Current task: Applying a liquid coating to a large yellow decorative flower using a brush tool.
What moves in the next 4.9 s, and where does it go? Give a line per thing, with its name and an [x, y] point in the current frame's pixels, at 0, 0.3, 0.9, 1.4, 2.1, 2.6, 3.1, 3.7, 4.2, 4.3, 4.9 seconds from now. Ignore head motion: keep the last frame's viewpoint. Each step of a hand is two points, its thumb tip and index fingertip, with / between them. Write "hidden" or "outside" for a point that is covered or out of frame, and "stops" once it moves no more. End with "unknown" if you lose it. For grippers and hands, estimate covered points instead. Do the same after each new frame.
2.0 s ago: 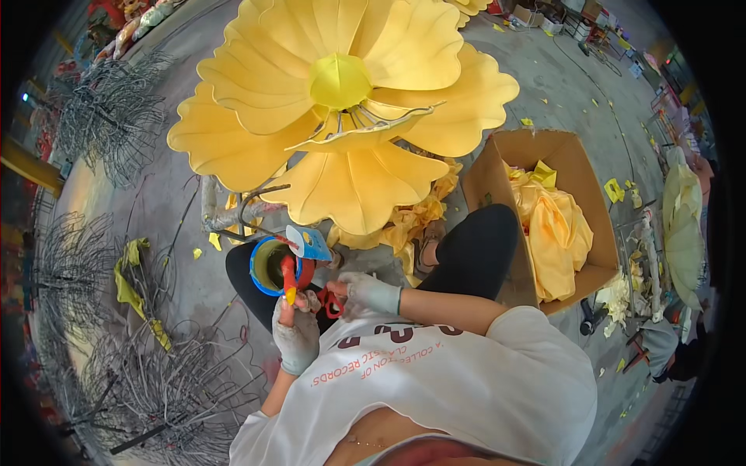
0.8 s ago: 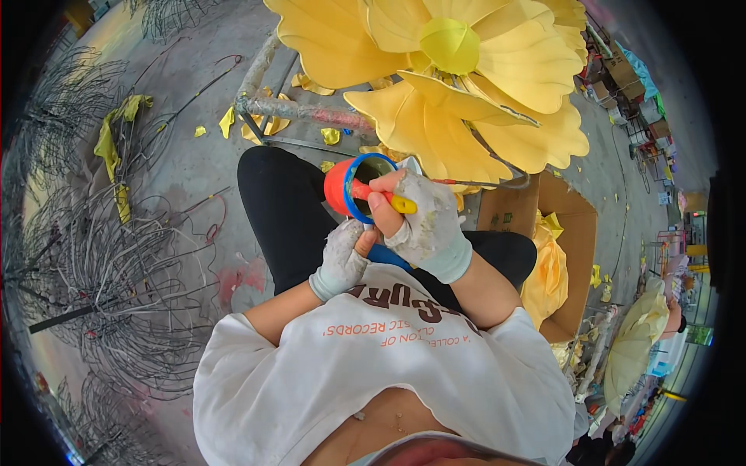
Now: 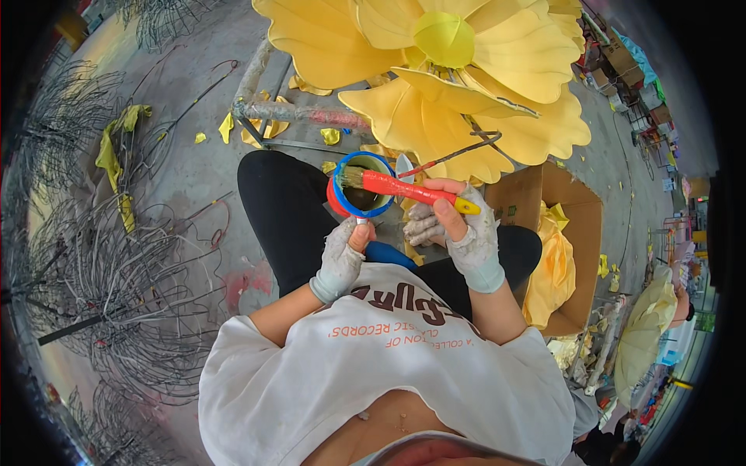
red cup with blue rim and hook: [361, 186] [369, 190] [370, 191] [366, 193] [376, 194] [385, 196] [340, 146] [204, 85] [198, 77] stops
red brush with yellow handle tip: [406, 190] [402, 202] [413, 209] [417, 189] [421, 215] [428, 219] [450, 145] [451, 61] [432, 56] [431, 61] [442, 65]
red-handled scissors: hidden hidden hidden hidden hidden hidden [360, 226] [260, 96] [249, 84] stops
left hand: [367, 226]/[374, 239] [375, 230]/[378, 241] [374, 234]/[377, 246] [369, 232]/[375, 247] [373, 234]/[379, 248] [378, 238]/[383, 249] [331, 185]/[344, 205] [218, 93]/[234, 93] unknown
right hand: [439, 205]/[429, 196] [402, 215]/[398, 198] [425, 228]/[425, 210] [464, 199]/[453, 198] [437, 229]/[440, 220] [451, 256]/[452, 248] [517, 152]/[499, 154] [459, 77]/[458, 70] [429, 72]/[432, 69] [431, 78]/[433, 73] [441, 80]/[444, 77]

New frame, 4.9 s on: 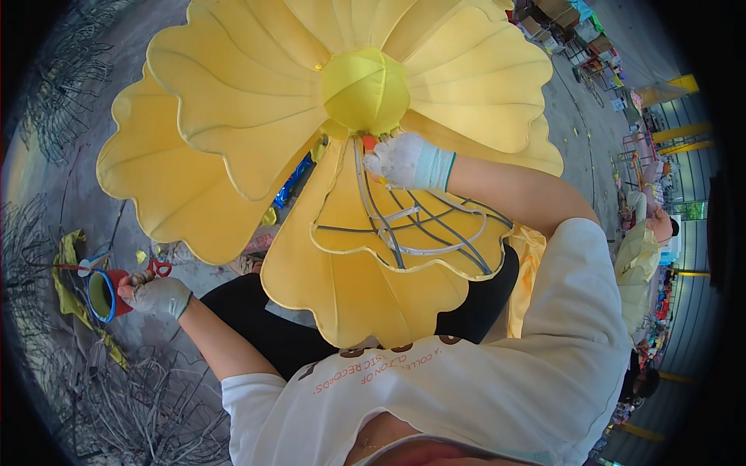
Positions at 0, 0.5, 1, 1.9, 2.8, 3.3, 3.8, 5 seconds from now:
red brush with yellow handle tip: [371, 142] [395, 141] [411, 138] [404, 145] [380, 146] [370, 140] [363, 132] [376, 149]
right hand: [375, 167]/[377, 160] [412, 161]/[409, 155] [426, 156]/[421, 149] [418, 155]/[415, 149] [394, 154]/[392, 151] [379, 147]/[375, 145] [378, 138]/[375, 133] [382, 118]/[383, 120]

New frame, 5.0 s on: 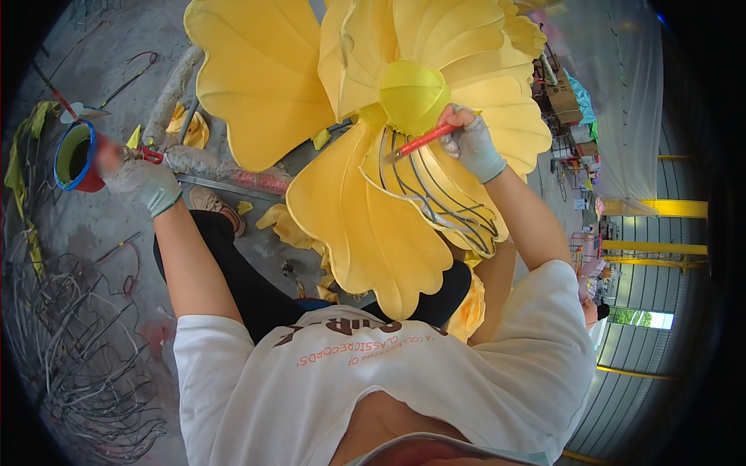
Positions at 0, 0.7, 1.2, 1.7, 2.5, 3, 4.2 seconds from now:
red brush with yellow handle tip: [422, 141] [405, 114] [388, 136] [398, 134] [391, 120] [403, 147] [399, 121]
right hand: [438, 121]/[438, 123] [415, 111]/[415, 111] [410, 113]/[407, 120] [420, 98]/[425, 107] [400, 94]/[403, 102] [410, 99]/[414, 107] [410, 112]/[413, 114]

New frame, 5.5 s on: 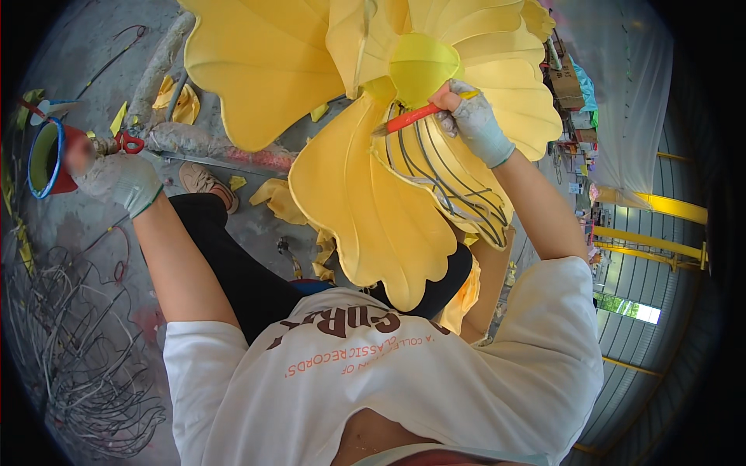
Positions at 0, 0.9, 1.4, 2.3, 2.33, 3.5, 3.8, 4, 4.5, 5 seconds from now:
red brush with yellow handle tip: [417, 114] [396, 102] [461, 146] [457, 169] [449, 169] [511, 158] [536, 190] [543, 185] [502, 224] [532, 236]
left hand: [71, 157]/[90, 139] [76, 151]/[94, 134] [71, 157]/[89, 140] [73, 155]/[92, 137] [73, 155]/[92, 137] [77, 150]/[92, 137] stops
right hand: [438, 102]/[436, 105] [400, 76]/[405, 86] [484, 123]/[474, 125] [480, 154]/[477, 150] [472, 152]/[470, 148] [531, 129]/[528, 146] [556, 174]/[551, 182] [568, 185]/[563, 188] [491, 222]/[501, 224] [541, 233]/[547, 235]

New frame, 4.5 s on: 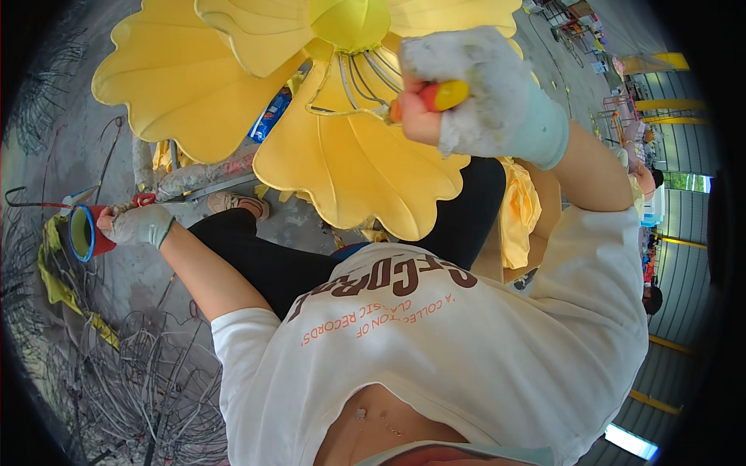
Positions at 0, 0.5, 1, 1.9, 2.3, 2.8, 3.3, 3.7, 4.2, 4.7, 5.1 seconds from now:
red cup with blue rim and hook: [90, 232] [90, 235] [90, 232] [90, 221] [91, 223] [95, 225] [92, 203] [93, 206] [92, 195] stops
red brush with yellow handle tip: [427, 99] [497, 100] [472, 109] [393, 38] [441, 86] [458, 50] [404, 64] [421, 60] [383, 72] [383, 69] [461, 91]
red-handled scissors: [146, 199] [146, 203] [148, 202] [150, 199] [151, 201] [156, 203] [155, 186] stops
left hand: [103, 220]/[110, 209] [102, 222]/[110, 209] [104, 219]/[112, 204] [104, 212]/[116, 197] [105, 212]/[115, 199] [107, 218]/[119, 204] [106, 197]/[120, 186] stops
right hand: [417, 104]/[420, 99] [506, 92]/[514, 90] [479, 91]/[487, 91] outside/[409, 20] [443, 68]/[454, 65] [476, 35]/[481, 45] [413, 34]/[418, 43] [439, 28]/[441, 37] [392, 47]/[394, 52] [400, 67]/[393, 59] [481, 74]/[469, 74]

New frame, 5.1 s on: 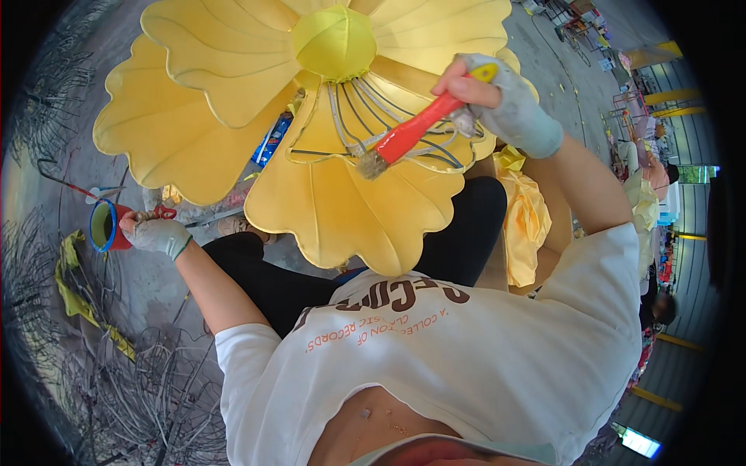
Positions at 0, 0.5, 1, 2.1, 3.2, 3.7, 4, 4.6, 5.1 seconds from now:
red cup with blue rim and hook: [110, 226] [110, 227] [110, 229] [110, 226] [110, 221] [112, 231] [121, 254] [186, 303] [220, 297]
red brush with yellow handle tip: [425, 119] [373, 77] [461, 126] [377, 64] [438, 93] [546, 144] [459, 183] [443, 349] [228, 342]
red-handled scissors: [166, 213] [165, 215] [166, 218] [167, 213] [167, 208] [174, 228] [194, 258] [273, 313] [289, 300]
left hand: [122, 224]/[135, 213] [123, 224]/[136, 215] [124, 225]/[136, 215] [125, 222]/[137, 212] [126, 219]/[137, 208] [125, 235]/[141, 231] [134, 265]/[154, 263] [220, 324]/[242, 320] [269, 314]/[283, 306]
right hand: [443, 100]/[433, 100] [389, 73]/[386, 66] [488, 127]/[477, 117] [382, 53]/[384, 58] [453, 61]/[450, 73] [575, 136]/[562, 138] [468, 179]/[470, 173] [465, 351]/[462, 334] [218, 341]/[221, 325]

